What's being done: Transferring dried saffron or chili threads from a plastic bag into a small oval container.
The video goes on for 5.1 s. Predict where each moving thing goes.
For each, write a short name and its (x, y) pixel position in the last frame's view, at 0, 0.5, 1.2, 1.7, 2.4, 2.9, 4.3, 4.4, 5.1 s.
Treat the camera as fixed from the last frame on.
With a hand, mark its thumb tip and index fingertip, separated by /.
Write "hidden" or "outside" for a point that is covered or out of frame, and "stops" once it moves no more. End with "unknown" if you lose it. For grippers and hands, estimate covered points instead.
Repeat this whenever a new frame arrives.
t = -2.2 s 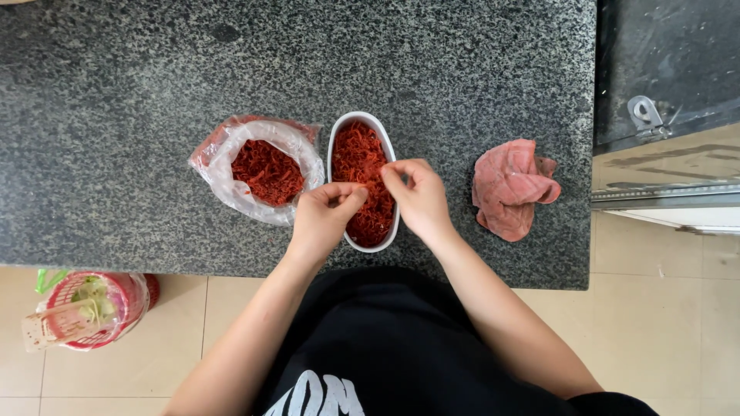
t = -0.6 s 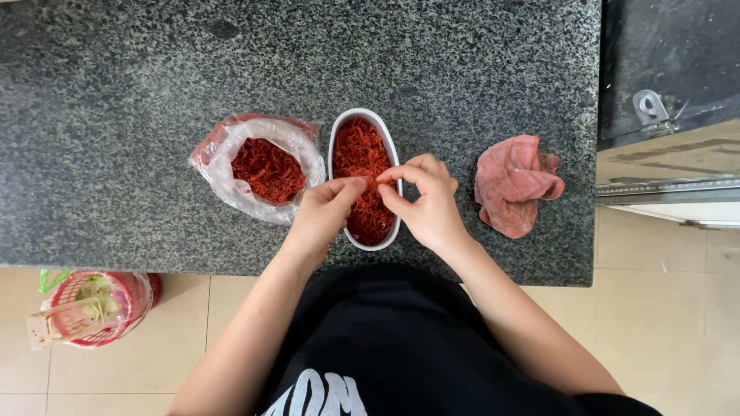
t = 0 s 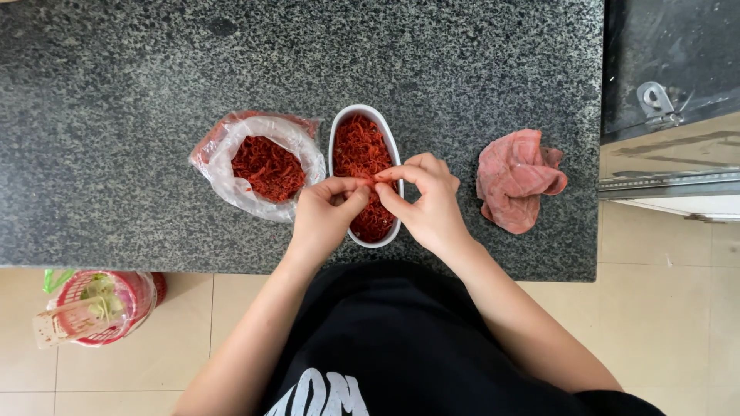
pinch of dried red threads: (372, 181) (379, 189) (359, 173) (366, 175) (372, 179) (370, 180) (358, 171) (360, 170) (358, 176)
left hand: (364, 190)/(367, 186) (373, 198)/(365, 193) (360, 179)/(354, 176) (354, 177)/(365, 182) (361, 182)/(365, 180) (367, 189)/(361, 182) (360, 176)/(351, 175) (356, 178)/(352, 172) (352, 188)/(352, 174)
right hand: (380, 191)/(382, 179) (383, 191)/(387, 182) (401, 168)/(399, 171) (375, 190)/(381, 172) (378, 189)/(382, 179) (377, 189)/(383, 178) (393, 155)/(387, 145) (392, 143)/(389, 138) (392, 166)/(393, 159)

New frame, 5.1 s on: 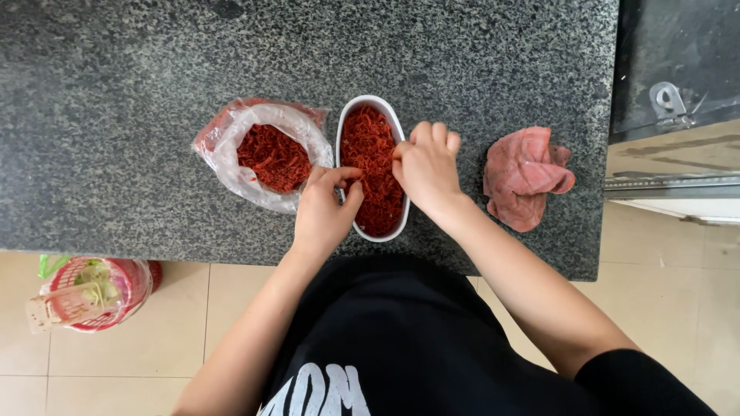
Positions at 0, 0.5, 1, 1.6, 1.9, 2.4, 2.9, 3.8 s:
pinch of dried red threads: (363, 174) (381, 164) (383, 164) (382, 161) (389, 162) (385, 170) (373, 167) (380, 163)
left hand: (357, 186)/(357, 173) (373, 172)/(372, 167) (374, 174)/(378, 163) (375, 170)/(372, 162) (380, 167)/(384, 162) (379, 174)/(379, 173) stops
right hand: (397, 165)/(397, 158) (389, 177)/(390, 166) (389, 177)/(389, 168) (400, 165)/(402, 159) (398, 172)/(400, 161) (394, 177)/(397, 168) (423, 154)/(415, 151) (403, 172)/(406, 165)

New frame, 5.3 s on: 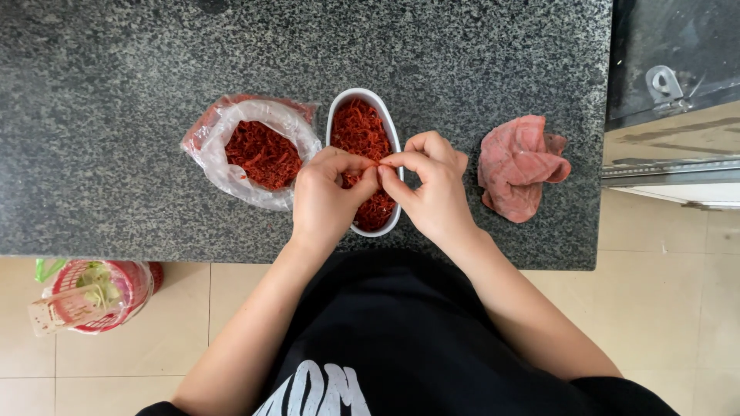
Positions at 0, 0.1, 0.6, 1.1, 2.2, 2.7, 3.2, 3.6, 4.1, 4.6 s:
pinch of dried red threads: (378, 164) (381, 164) (384, 156) (370, 151) (376, 153) (378, 155) (374, 164) (371, 160) hidden hidden
left hand: (375, 172)/(369, 164) (377, 175)/(371, 166) (366, 165)/(366, 161) (360, 156)/(367, 156) (365, 155)/(377, 157) (362, 159)/(368, 154) (367, 170)/(364, 167) (359, 164)/(349, 164) (359, 186)/(366, 171) (366, 198)/(364, 184)
right hand: (380, 175)/(386, 166) (384, 174)/(390, 166) (409, 154)/(410, 151) (392, 157)/(385, 146) (384, 158)/(380, 158) (389, 159)/(382, 162) (384, 168)/(386, 160) (385, 163)/(389, 160) (383, 184)/(388, 172) (392, 169)/(393, 148)

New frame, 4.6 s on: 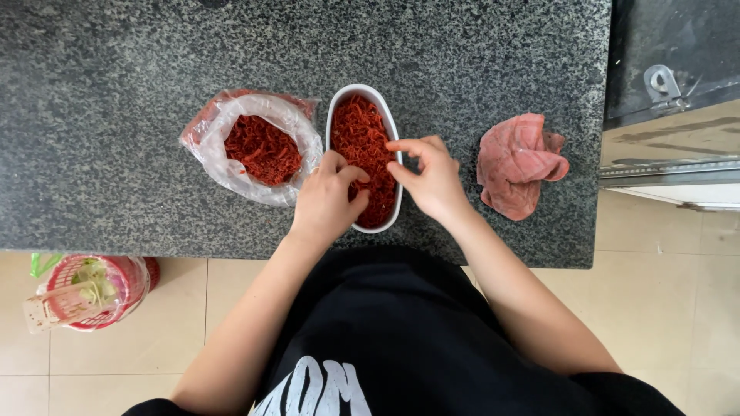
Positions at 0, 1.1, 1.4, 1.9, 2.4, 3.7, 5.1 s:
left hand: (365, 196)/(362, 182) (360, 172)/(357, 167) (343, 164)/(341, 159) (365, 171)/(368, 158) (360, 167)/(366, 167) (348, 158)/(361, 164) (371, 170)/(369, 165)
right hand: (390, 167)/(391, 146) (381, 182)/(389, 168) (399, 167)/(400, 158) (394, 167)/(389, 161) (404, 153)/(398, 159) (387, 170)/(388, 163) (382, 175)/(388, 166)

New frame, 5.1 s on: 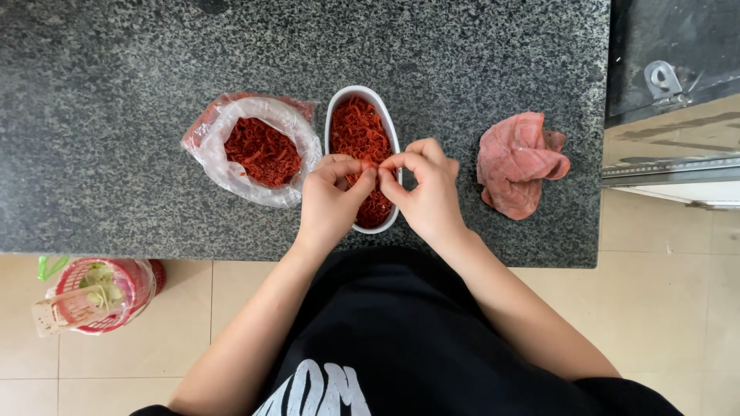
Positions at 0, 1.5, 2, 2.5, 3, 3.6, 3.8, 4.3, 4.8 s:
pinch of dried red threads: (375, 166) (373, 172) (365, 164) (353, 171) (369, 175) (373, 176) (379, 177) (371, 176) (371, 187)
left hand: (370, 173)/(368, 168) (370, 181)/(366, 174) (356, 170)/(354, 169) (345, 173)/(340, 172) (355, 188)/(352, 178) (356, 186)/(355, 175) (376, 189)/(373, 185) (359, 184)/(362, 185) (362, 200)/(356, 191)
right hand: (381, 178)/(387, 169) (380, 181)/(384, 174) (391, 158)/(400, 156) (386, 150)/(385, 146) (384, 177)/(389, 171) (388, 176)/(393, 171) (384, 174)/(389, 169) (388, 172)/(399, 170) (382, 182)/(389, 174)

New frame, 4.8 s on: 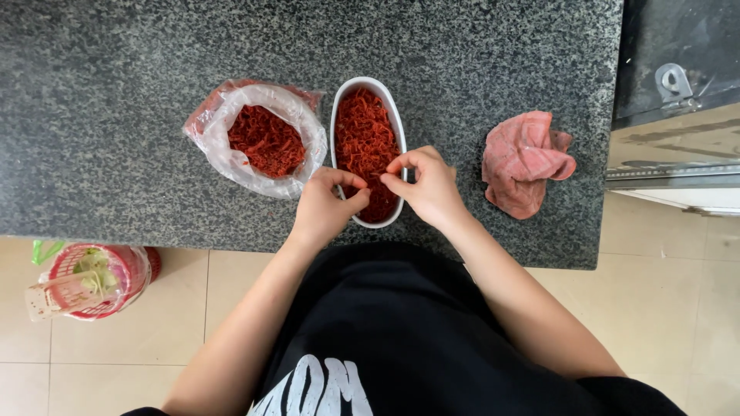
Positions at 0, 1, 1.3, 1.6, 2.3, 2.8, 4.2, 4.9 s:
pinch of dried red threads: (375, 184) (369, 165) (376, 170) (379, 169) (386, 164) (386, 164) (250, 138) (235, 138)
left hand: (365, 196)/(359, 187) (358, 170)/(368, 169) (367, 179)/(373, 176) (368, 175)/(374, 174) (373, 177)/(372, 181) (373, 177)/(374, 176) (260, 151)/(251, 138) (230, 145)/(233, 143)
right hand: (385, 179)/(393, 172) (377, 174)/(376, 159) (384, 180)/(386, 170) (386, 176)/(387, 171) (400, 159)/(395, 158) (396, 162)/(397, 160) (356, 168)/(354, 153) (317, 174)/(302, 150)

